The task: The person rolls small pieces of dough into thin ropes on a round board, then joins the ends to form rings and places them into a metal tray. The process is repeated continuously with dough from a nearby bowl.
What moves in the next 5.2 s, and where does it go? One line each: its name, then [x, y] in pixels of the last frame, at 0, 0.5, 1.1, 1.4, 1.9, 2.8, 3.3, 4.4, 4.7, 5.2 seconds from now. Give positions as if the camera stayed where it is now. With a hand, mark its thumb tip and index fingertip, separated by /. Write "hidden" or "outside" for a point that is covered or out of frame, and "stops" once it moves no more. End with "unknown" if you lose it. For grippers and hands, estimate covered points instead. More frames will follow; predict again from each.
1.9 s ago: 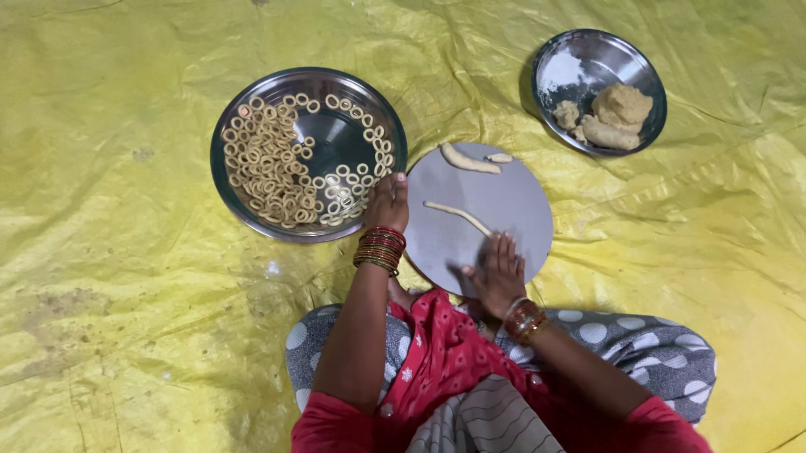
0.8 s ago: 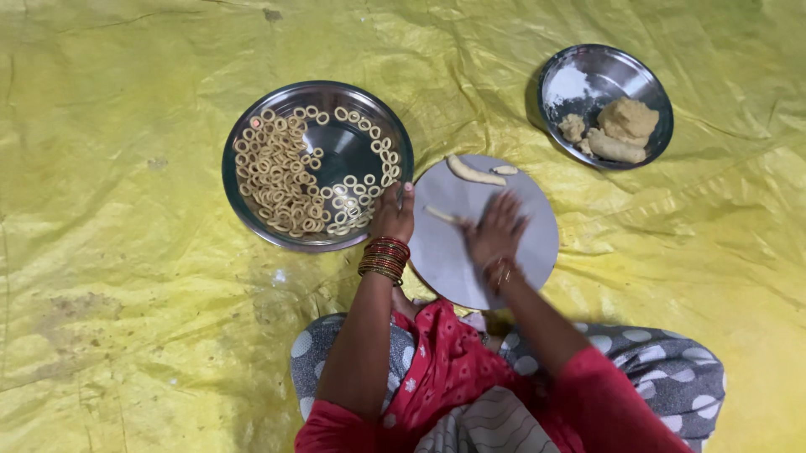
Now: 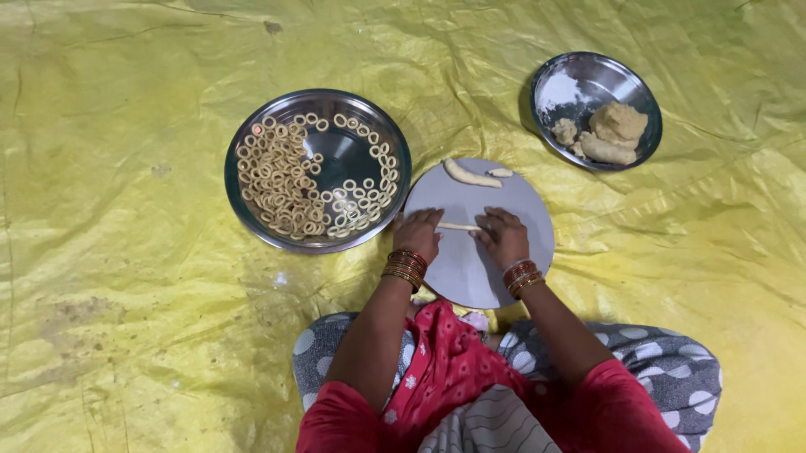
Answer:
thin dough rope: [460, 228] [470, 245] [473, 268] [473, 268] [479, 262] [489, 253] [490, 277] [473, 241] [470, 272] [470, 253]
short tapered dough strip: hidden hidden [443, 227] [448, 203] [471, 192] stops
left hand: [439, 236]/[440, 210] [463, 239]/[469, 236] [441, 206]/[441, 206] [431, 203]/[418, 182] [428, 197]/[412, 173] [426, 199]/[414, 179] [421, 195]/[407, 180] stops
right hand: [476, 232]/[481, 219] [480, 243]/[474, 240] [461, 248]/[469, 216] [462, 216]/[458, 202] [452, 269]/[472, 219] [439, 255]/[455, 212] [433, 300]/[450, 255] [457, 231]/[477, 191] [455, 287]/[475, 245] [443, 244]/[467, 203]

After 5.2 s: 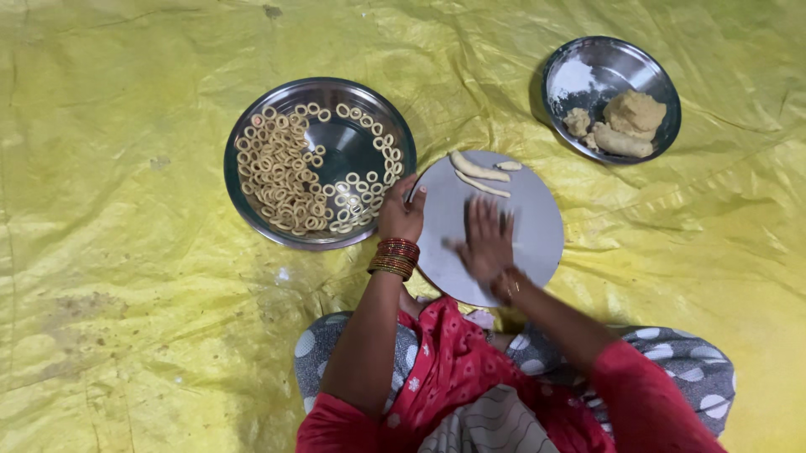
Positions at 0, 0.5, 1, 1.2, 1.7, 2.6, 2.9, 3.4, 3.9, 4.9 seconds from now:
thin dough rope: [477, 249] [477, 230] [476, 239] [477, 233] [483, 269] [468, 244] [469, 222] [480, 246] [483, 257] [488, 220]
right hand: [449, 239]/[474, 197] [443, 211]/[470, 170] [437, 287]/[454, 240] [425, 234]/[445, 191] [444, 309]/[451, 261] [452, 277]/[472, 232] [447, 233]/[473, 192] [472, 275]/[495, 231] [478, 295]/[505, 252] [490, 225]/[520, 192]

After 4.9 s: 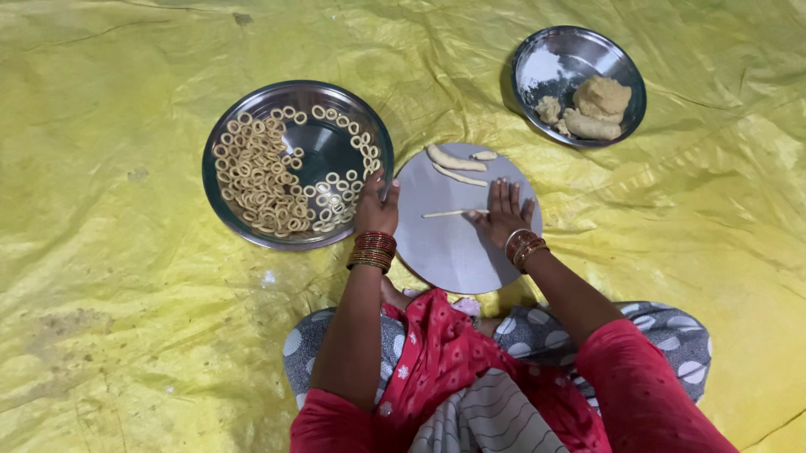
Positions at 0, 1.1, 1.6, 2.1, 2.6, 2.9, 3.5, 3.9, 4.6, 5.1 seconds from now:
thin dough rope: [467, 211] [468, 226] [466, 218] [465, 206] [467, 230] [466, 216] [465, 215] [467, 236] stops
right hand: [469, 215]/[495, 182] [454, 273]/[480, 230] [438, 254]/[466, 212] [423, 222]/[453, 186] [413, 271]/[423, 227] [407, 242]/[420, 199] [405, 248]/[415, 206] [417, 276]/[428, 230] [413, 282]/[418, 236] [410, 276]/[417, 231]

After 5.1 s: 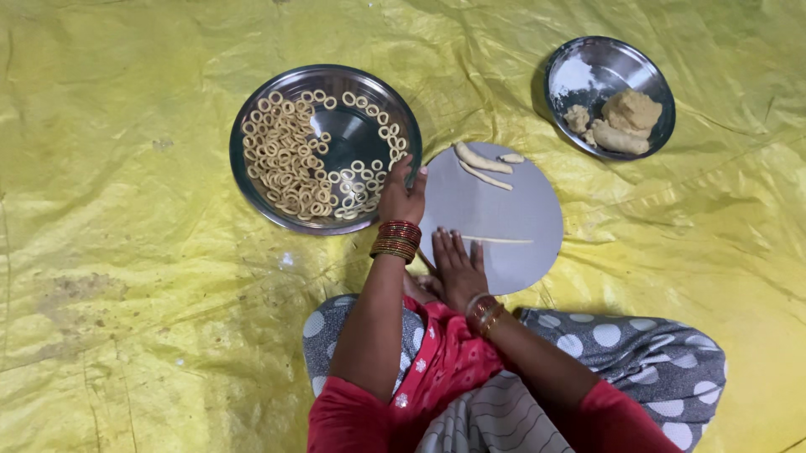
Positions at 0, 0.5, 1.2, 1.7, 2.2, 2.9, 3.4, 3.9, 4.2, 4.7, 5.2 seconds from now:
thin dough rope: [485, 239] [485, 234] [486, 242] [488, 233] [491, 220] [494, 235] [499, 218] [500, 218] [501, 240] [506, 219] [506, 219]
left hand: [424, 171]/[409, 159] [424, 170]/[409, 159] [424, 173]/[408, 160] [422, 175]/[408, 165] [423, 175]/[408, 162] [423, 177]/[409, 167] [423, 177]/[409, 166] [426, 181]/[412, 168] [422, 181]/[409, 171] [426, 186]/[415, 176] [429, 197]/[419, 186]
right hand: [427, 273]/[438, 229] [425, 267]/[444, 225] [433, 275]/[454, 233] [437, 259]/[461, 217] [441, 230]/[469, 194] [449, 257]/[478, 220] [462, 218]/[497, 187] [473, 221]/[505, 189] [474, 262]/[506, 227] [488, 219]/[518, 188] [489, 223]/[520, 189]

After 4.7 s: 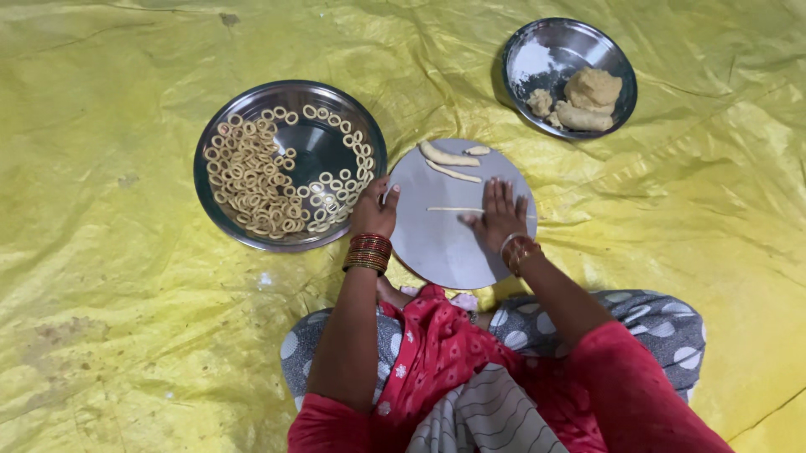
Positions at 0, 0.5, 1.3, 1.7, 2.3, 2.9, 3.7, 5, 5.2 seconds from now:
thin dough rope: [482, 210] [482, 211] [481, 217] [481, 235] [482, 240] [485, 241] [481, 223] [474, 215] [466, 215]
left hand: [397, 187]/[385, 178] [402, 197]/[391, 187] [400, 197]/[389, 188] [401, 197]/[389, 188] [400, 199]/[389, 189] [397, 198]/[387, 189] [422, 214]/[416, 197] [418, 216]/[419, 216] [428, 227]/[425, 218]
right hand: [463, 213]/[491, 178] [465, 216]/[494, 179] [458, 232]/[484, 195] [466, 269]/[487, 227] [475, 274]/[493, 232] [481, 276]/[499, 235] [478, 235]/[503, 199] [501, 208]/[507, 186] [473, 228]/[477, 194]

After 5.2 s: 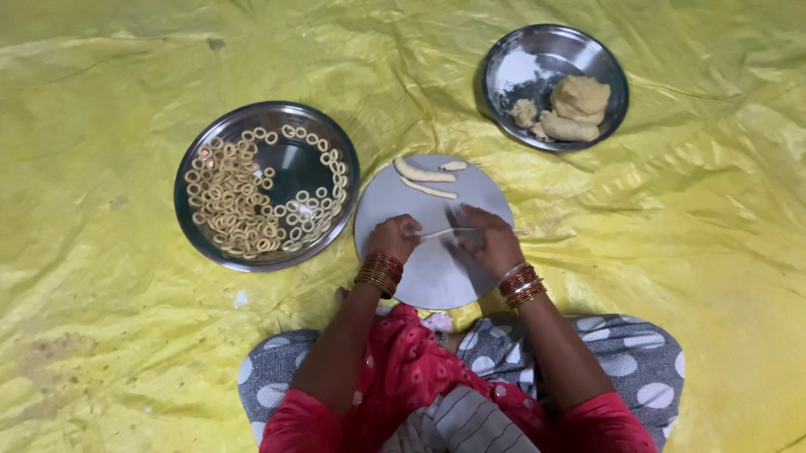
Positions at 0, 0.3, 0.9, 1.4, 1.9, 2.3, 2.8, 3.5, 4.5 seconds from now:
thin dough rope: [456, 229] [445, 239] [444, 239] [444, 246] [440, 244] [450, 247] [449, 245] [447, 243] [428, 253]
left hand: [419, 241]/[417, 232] [414, 226]/[416, 218] [440, 239]/[441, 216] [433, 240]/[450, 232] [429, 239]/[441, 222] [422, 236]/[419, 218] [418, 240]/[411, 224] [414, 237]/[414, 202] [419, 254]/[424, 247]
right hand: [461, 243]/[464, 208] [443, 250]/[438, 231] [447, 250]/[437, 246] [449, 248]/[439, 247] [452, 246]/[440, 242] [455, 234]/[453, 228] [453, 233]/[455, 229] [448, 244]/[445, 232] [437, 257]/[436, 244]

